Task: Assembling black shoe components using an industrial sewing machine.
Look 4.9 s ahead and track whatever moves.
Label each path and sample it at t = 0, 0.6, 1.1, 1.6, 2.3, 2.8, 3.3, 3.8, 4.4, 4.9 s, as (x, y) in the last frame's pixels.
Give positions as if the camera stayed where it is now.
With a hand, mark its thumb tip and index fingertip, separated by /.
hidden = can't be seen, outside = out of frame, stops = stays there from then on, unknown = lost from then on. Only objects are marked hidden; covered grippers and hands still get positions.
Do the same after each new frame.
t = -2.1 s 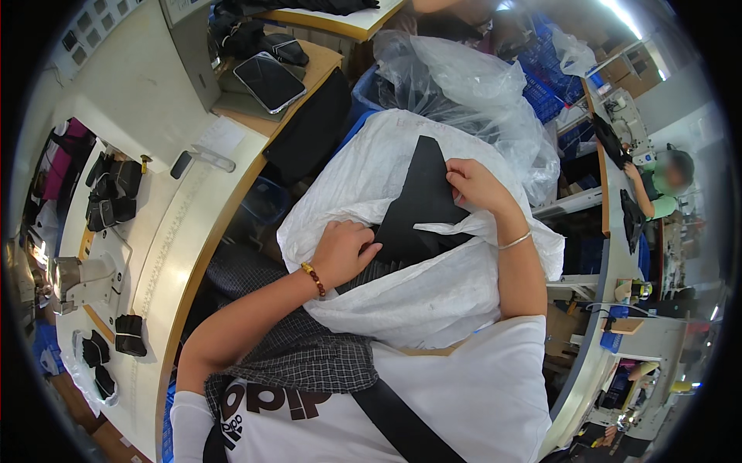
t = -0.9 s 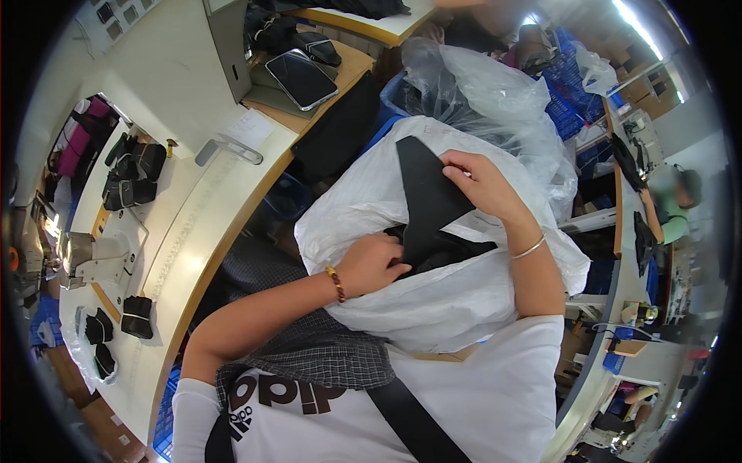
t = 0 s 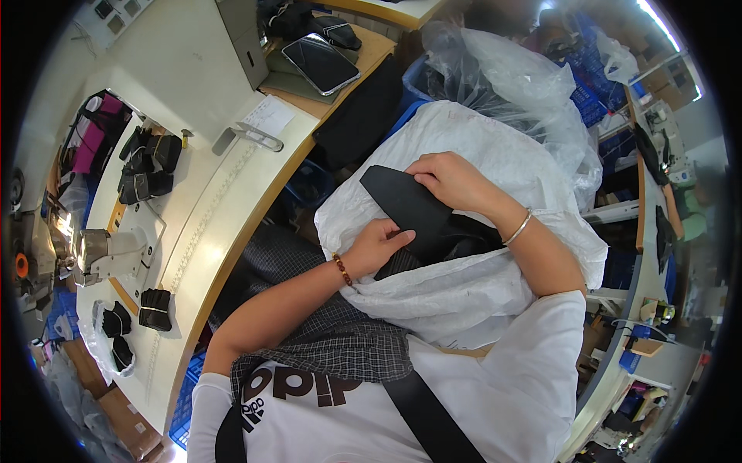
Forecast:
large black shoe upper panel: (408, 208) (422, 208) (448, 209) (451, 224) stops
stack of small black shoe pieces: (155, 309) (155, 309) (155, 309) (159, 299) (169, 307) (174, 307) (172, 305) (165, 310) (165, 307) (161, 299)
pale rubber band: (155, 309) (155, 309) (155, 309) (157, 300) (167, 307) (169, 305) (168, 301) (158, 304) (169, 253) (218, 187)
left hand: (413, 234)/(409, 243) (411, 251)/(408, 246) (231, 328)/(218, 315) (175, 310)/(143, 289) (191, 317)/(150, 299) (194, 314)/(161, 303) (194, 310)/(155, 300) (177, 315)/(150, 297) (168, 314)/(155, 288) (171, 301)/(150, 288)
right hand: (418, 178)/(409, 175) (437, 179)/(424, 170) (468, 194)/(441, 163) (325, 284)/(284, 273) (176, 305)/(173, 301) (178, 302)/(176, 300) (169, 294)/(173, 294) (165, 288)/(169, 292) (168, 239)/(172, 246) (213, 162)/(218, 152)

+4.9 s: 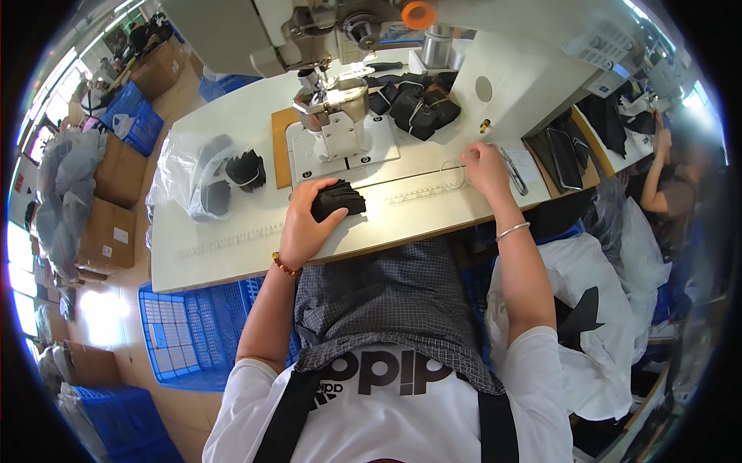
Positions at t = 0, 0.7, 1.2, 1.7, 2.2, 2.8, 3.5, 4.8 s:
single small black shoe piece: hidden hidden hidden hidden (348, 221) (420, 272) (536, 325) (568, 319)
left hand: (342, 211)/(334, 183) (342, 215)/(329, 183) (347, 223)/(324, 174) (340, 226)/(334, 189) (335, 230)/(338, 218) (404, 273)/(414, 268) (533, 334)/(539, 322) (560, 303)/(567, 299)
right hand: (462, 154)/(467, 150) (354, 216)/(355, 175) (362, 216)/(358, 191) (363, 213)/(363, 200) (367, 223)/(365, 218) (436, 281)/(437, 270) (538, 339)/(549, 337) (569, 327)/(577, 326)

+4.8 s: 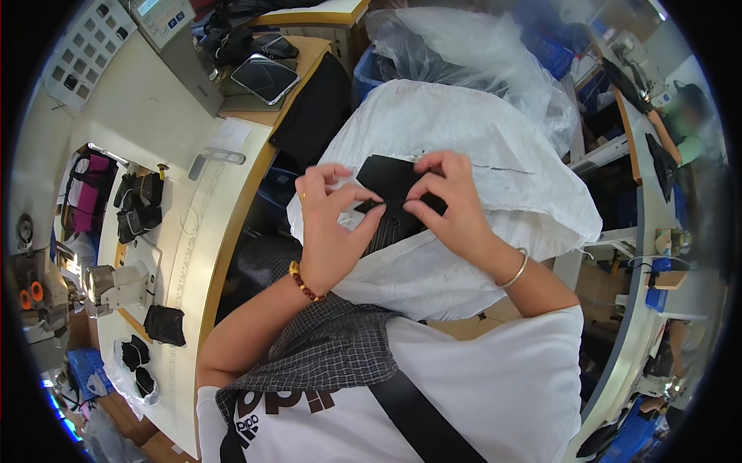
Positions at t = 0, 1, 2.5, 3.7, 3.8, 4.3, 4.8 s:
large black shoe upper panel: (392, 185) (398, 203) (387, 207) hidden hidden hidden hidden
single small black shoe piece: (397, 207) (382, 173) (245, 244) hidden hidden hidden hidden
white woven sack: hidden hidden hidden (343, 459) (343, 459) (343, 459) (363, 437)
banded bundle of black pieces: (141, 215) (141, 215) (141, 215) (155, 186) (152, 184) (155, 184) (156, 178)
left hand: (366, 205)/(362, 198) (374, 178)/(362, 140) (253, 252)/(236, 235) (216, 346)/(204, 344) (230, 360)/(218, 359) (323, 400)/(329, 436) (352, 419)/(354, 420)
right hand: (412, 208)/(419, 200) (393, 195)/(402, 164) (423, 156)/(425, 132) (152, 189)/(145, 169) (164, 190)/(148, 172) (171, 184)/(141, 177) (177, 177)/(139, 173)

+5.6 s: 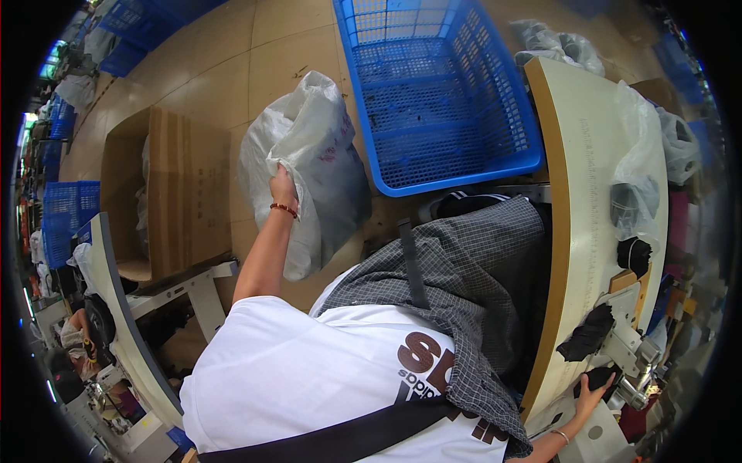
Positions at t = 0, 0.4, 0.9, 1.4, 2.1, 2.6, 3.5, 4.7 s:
white woven sack: (304, 168) (308, 167) (323, 161) (360, 139) stops
banded bundle of black pieces: (597, 380) (596, 382) (594, 384) (598, 404) (451, 112) hidden hidden hidden
banded bundle of black pieces: hidden hidden hidden hidden hidden hidden (637, 390) (604, 389)
left hand: (278, 161)/(288, 168) (272, 148)/(275, 153) (310, 146)/(318, 148) (449, 197)/(460, 149) (455, 105)/(446, 76) (394, 151)/(402, 152) (522, 173)/(526, 175) (558, 379)/(590, 328)
right hand: (585, 375)/(615, 370) (584, 378)/(613, 372) (582, 383)/(610, 373) (585, 398)/(612, 400) (558, 377)/(598, 344) (576, 399)/(594, 405) (625, 370)/(629, 372) (521, 382)/(597, 373)

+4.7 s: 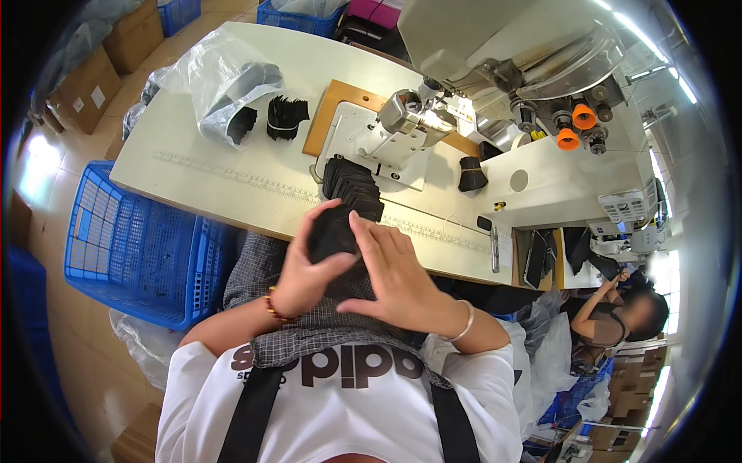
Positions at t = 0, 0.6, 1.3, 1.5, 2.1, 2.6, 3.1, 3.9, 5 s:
stack of small black shoe pieces: (352, 188) (352, 188) (352, 188) (352, 188) (351, 199) (344, 194) (342, 188) (343, 189) (373, 215)
banded bundle of black pieces: (334, 235) (170, 256) hidden hidden hidden hidden hidden hidden hidden
small banded bundle of black pieces: (472, 175) (475, 170) (180, 252) (181, 244) hidden hidden hidden hidden hidden
left hand: (353, 261)/(330, 199) (176, 257)/(163, 249) (169, 237)/(181, 239) (157, 233)/(181, 231) (147, 225)/(149, 223) (340, 236)/(335, 203) (344, 212)/(318, 148) (353, 212)/(332, 146) (363, 233)/(394, 191)
right hand: (345, 299)/(356, 214) (480, 176)/(478, 148) (180, 262)/(179, 245) (175, 253)/(179, 229) (378, 225)/(384, 212) (359, 225)/(367, 216) (360, 209)/(374, 163) (351, 213)/(365, 172) (361, 243)/(391, 176)

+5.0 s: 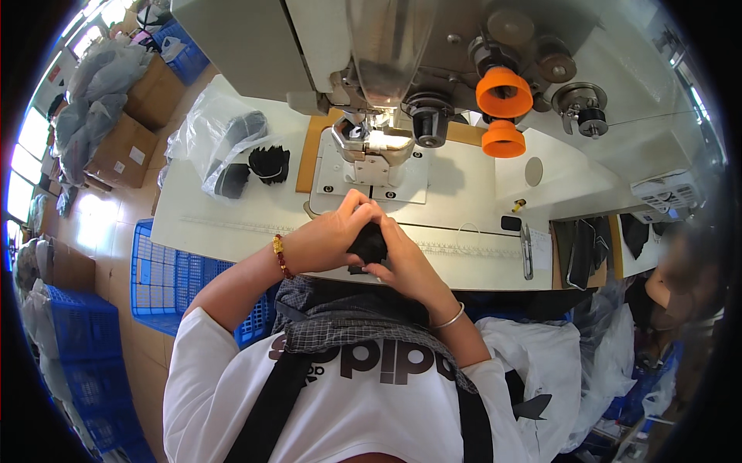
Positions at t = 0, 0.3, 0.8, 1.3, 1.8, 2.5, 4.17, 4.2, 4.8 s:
stack of small black shoe pieces: (369, 242) (373, 243) (387, 223) (383, 249) (380, 247) (379, 253) (383, 246) stops
left hand: (360, 262)/(379, 217) (358, 258)/(377, 221) (372, 250)/(356, 180) (365, 266)/(381, 220) (374, 272)/(383, 215) (364, 272)/(384, 219) (371, 274)/(376, 213) stops
right hand: (365, 270)/(376, 201) (369, 265)/(373, 207) (379, 234)/(389, 202) (384, 270)/(403, 223) (386, 270)/(396, 215) (386, 276)/(396, 214) (381, 251)/(392, 210) (377, 256)/(390, 212) (386, 235)/(388, 202)

